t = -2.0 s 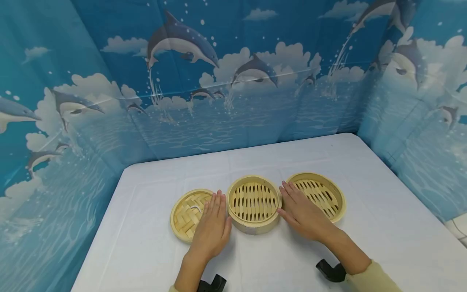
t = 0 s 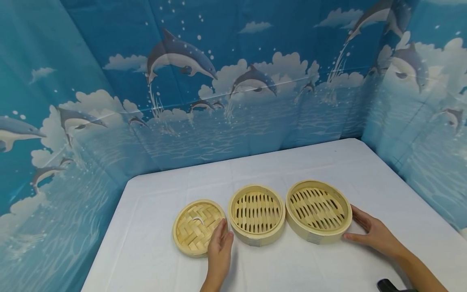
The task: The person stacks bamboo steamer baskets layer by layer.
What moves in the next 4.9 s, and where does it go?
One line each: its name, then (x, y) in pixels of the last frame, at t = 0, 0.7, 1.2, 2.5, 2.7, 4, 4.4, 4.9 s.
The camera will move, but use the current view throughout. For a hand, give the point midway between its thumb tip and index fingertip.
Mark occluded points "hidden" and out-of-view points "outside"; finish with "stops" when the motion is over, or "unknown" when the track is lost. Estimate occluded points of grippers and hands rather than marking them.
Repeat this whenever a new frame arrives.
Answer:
round bamboo steamer basket: (257, 213) (257, 213) (257, 213) (256, 211) (254, 209) (295, 183) (307, 186) (312, 190)
left hand: (235, 225) (237, 219) (240, 218) (236, 213) (235, 209) (278, 184) (290, 185) (295, 189)

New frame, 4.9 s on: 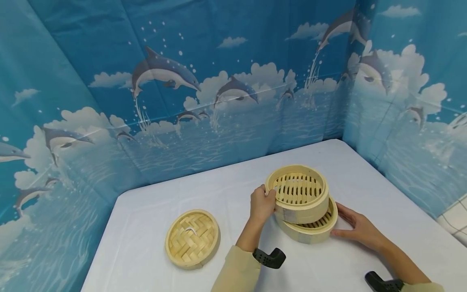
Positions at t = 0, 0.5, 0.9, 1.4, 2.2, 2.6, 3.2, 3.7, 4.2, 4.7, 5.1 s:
round bamboo steamer basket: (297, 190) (303, 192) (306, 192) (306, 192) (308, 194) stops

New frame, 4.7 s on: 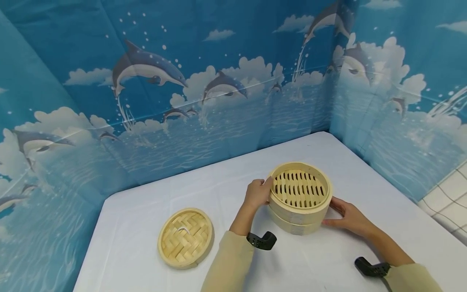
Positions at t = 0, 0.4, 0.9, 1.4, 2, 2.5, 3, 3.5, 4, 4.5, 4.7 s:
woven bamboo steamer lid: (185, 238) (185, 238) (185, 238) (185, 238) (185, 238) (185, 238) (185, 238) (187, 238) (187, 238) (198, 225) (209, 210)
left hand: (279, 182) (280, 185) (280, 185) (280, 185) (260, 186) (192, 216) (190, 229) (191, 228) (192, 228) (201, 215) (212, 200)

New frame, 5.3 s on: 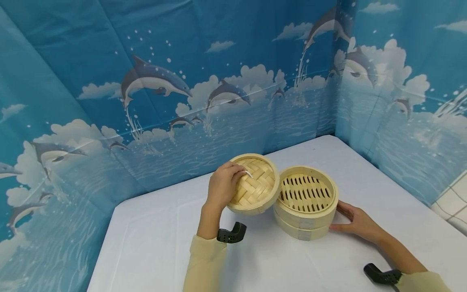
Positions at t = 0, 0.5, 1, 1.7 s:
woven bamboo steamer lid: (251, 183) (283, 181) (297, 182) (305, 185)
left hand: (252, 171) (283, 168) (297, 170) (308, 173)

